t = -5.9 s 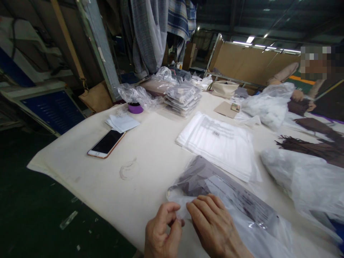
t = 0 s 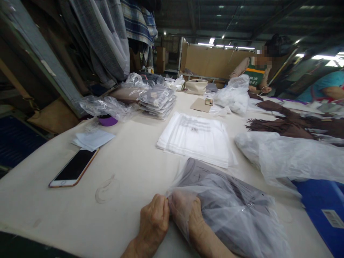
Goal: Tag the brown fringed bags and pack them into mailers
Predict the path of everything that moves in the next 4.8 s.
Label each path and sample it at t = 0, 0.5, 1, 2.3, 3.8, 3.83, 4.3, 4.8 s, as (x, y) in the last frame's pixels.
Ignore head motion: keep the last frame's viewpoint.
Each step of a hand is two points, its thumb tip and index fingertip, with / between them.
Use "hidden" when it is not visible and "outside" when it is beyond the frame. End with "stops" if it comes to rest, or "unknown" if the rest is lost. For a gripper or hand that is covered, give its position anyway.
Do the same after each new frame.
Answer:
translucent mailer with brown bag inside: (223, 208) (224, 208) (227, 209) (231, 209) (227, 207) (226, 206) (223, 205) (229, 204)
left hand: (164, 201)/(168, 211) (165, 202)/(169, 212) (165, 201)/(169, 208) (185, 192)/(181, 176) (181, 175)/(178, 183) (182, 175)/(178, 182) (186, 193)/(182, 185) unknown

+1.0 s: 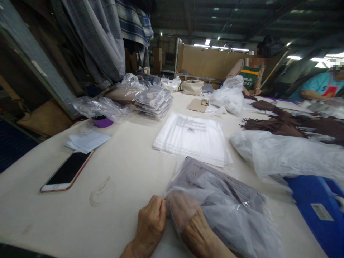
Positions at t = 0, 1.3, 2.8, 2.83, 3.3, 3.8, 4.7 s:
translucent mailer with brown bag inside: (220, 206) (225, 206) (221, 204) (221, 204) (218, 203) (223, 202) (216, 200)
left hand: (161, 201)/(164, 208) (180, 192)/(177, 176) (177, 175)/(174, 183) (177, 175)/(174, 182) (181, 193)/(177, 185) unknown

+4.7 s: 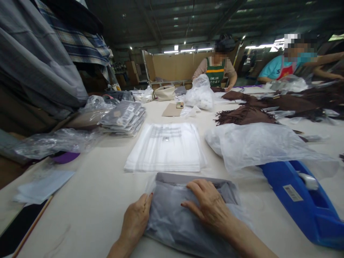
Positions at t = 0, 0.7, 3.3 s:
left hand: (150, 197)/(149, 207) (140, 195)/(143, 202) (145, 195)/(143, 206)
right hand: (183, 201)/(185, 193) (145, 197)/(144, 200) (244, 219)/(242, 223)

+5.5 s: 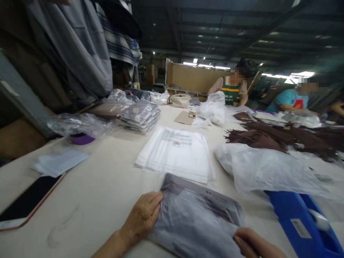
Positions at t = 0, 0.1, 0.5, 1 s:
translucent mailer with brown bag inside: (196, 219) (192, 216) (181, 207) (185, 210)

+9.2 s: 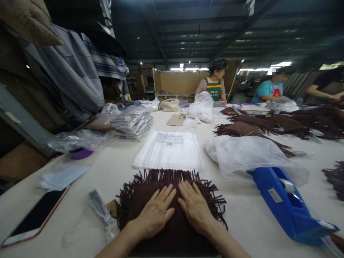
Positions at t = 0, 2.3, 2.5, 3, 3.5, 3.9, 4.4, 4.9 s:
brown fringed bag with wrapped strap: (172, 214) (160, 215) (163, 216) (166, 211) (162, 207) (163, 210) stops
left hand: (170, 203)/(176, 188) (181, 238)/(185, 220) (173, 236)/(179, 224) (136, 222)/(144, 206) (91, 246)/(103, 239) (94, 233)/(106, 227) (79, 253)/(85, 256) (115, 238)/(114, 246)

